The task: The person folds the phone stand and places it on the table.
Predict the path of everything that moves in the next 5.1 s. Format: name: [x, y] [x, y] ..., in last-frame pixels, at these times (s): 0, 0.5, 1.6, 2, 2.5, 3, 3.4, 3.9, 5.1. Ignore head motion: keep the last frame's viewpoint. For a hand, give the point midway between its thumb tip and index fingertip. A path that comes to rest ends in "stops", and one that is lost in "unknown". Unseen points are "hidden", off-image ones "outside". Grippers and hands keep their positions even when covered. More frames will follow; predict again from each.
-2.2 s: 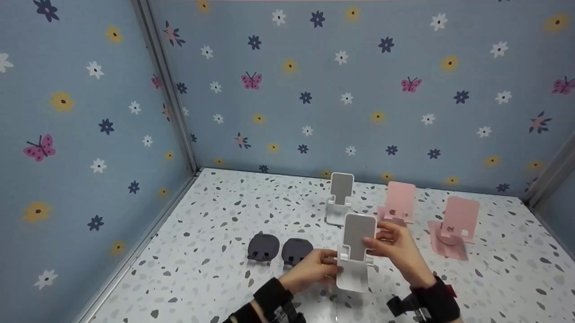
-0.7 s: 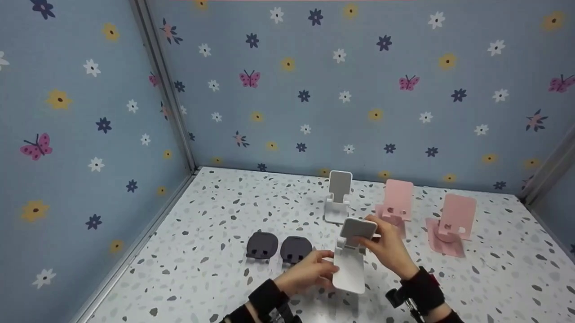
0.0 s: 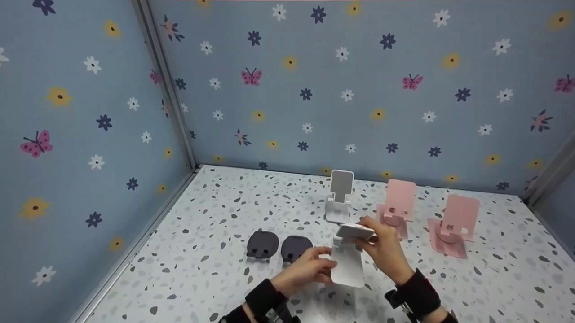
white folding phone stand: [349, 253] [343, 254] [339, 248] [340, 247] [341, 244] [342, 243] [341, 243] [342, 242] [335, 254]
left hand: [333, 254] [328, 237] [326, 238] [327, 237] [323, 237] [323, 238] [323, 239] [300, 218] unknown
right hand: [346, 231] [339, 237] [348, 236] [348, 241] [350, 241] [347, 243] [344, 246] [348, 244] [339, 257]

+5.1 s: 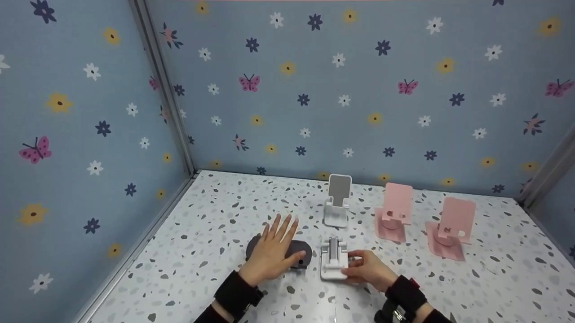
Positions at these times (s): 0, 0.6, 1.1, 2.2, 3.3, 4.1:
right hand: [338, 261] [338, 260] [337, 262] [343, 205] [338, 205] [344, 193]

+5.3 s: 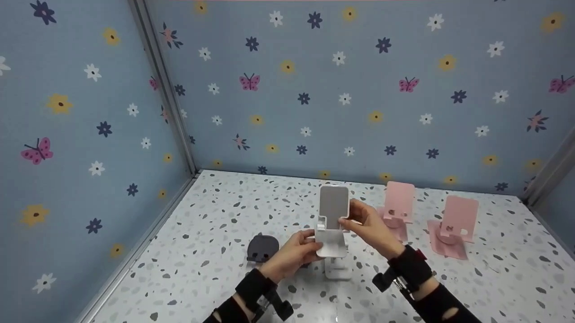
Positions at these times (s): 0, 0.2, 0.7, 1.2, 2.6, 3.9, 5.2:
white folding phone stand: [332, 221] [335, 224] [339, 229] [341, 232] [333, 229] [350, 235] [373, 260]
right hand: [330, 209] [331, 204] [330, 210] [331, 211] [341, 223] [358, 238] [379, 261]

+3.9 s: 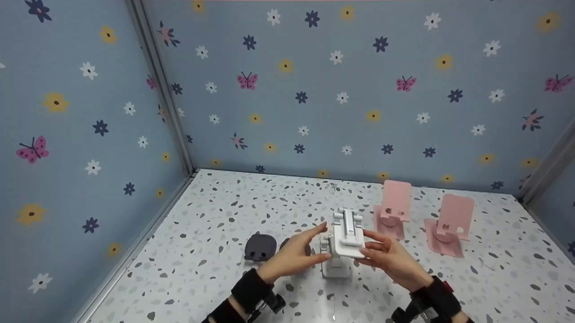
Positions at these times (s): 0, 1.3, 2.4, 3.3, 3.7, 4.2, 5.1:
white folding phone stand: [348, 233] [370, 258] stops
pink folding phone stand: [393, 209] [393, 209] [393, 209] [392, 210] [389, 211] [380, 200] [345, 214]
right hand: [355, 237] [376, 259] [384, 242] [399, 202] [393, 204] [383, 195] [349, 209]

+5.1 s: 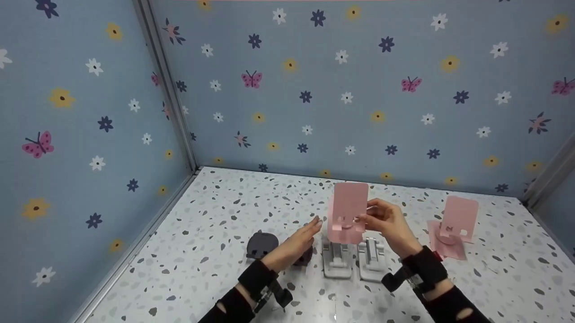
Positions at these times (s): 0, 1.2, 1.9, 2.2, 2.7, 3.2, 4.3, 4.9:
pink folding phone stand: [348, 214] [340, 222] [341, 221] [339, 224] [339, 224] [343, 223] [342, 237] [342, 239]
left hand: [313, 216] [319, 230] [318, 222] [317, 218] [317, 223] [322, 226] [326, 232] [327, 234]
right hand: [352, 210] [345, 219] [349, 228] [347, 232] [346, 228] [352, 218] [347, 231] [343, 239]

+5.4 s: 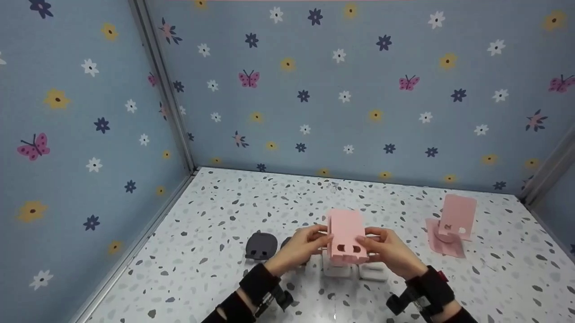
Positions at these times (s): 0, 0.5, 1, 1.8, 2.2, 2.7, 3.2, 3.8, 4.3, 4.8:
pink folding phone stand: [347, 237] [374, 237] [400, 255] [412, 262] [411, 262] stops
left hand: [327, 229] [314, 226] [297, 228] [291, 231] [289, 232] [290, 232] [290, 232] [292, 233] [299, 233] [317, 237]
right hand: [350, 232] [376, 230] [405, 248] [418, 253] [414, 254] [413, 252] [410, 254] [409, 246] [415, 231] [441, 219]

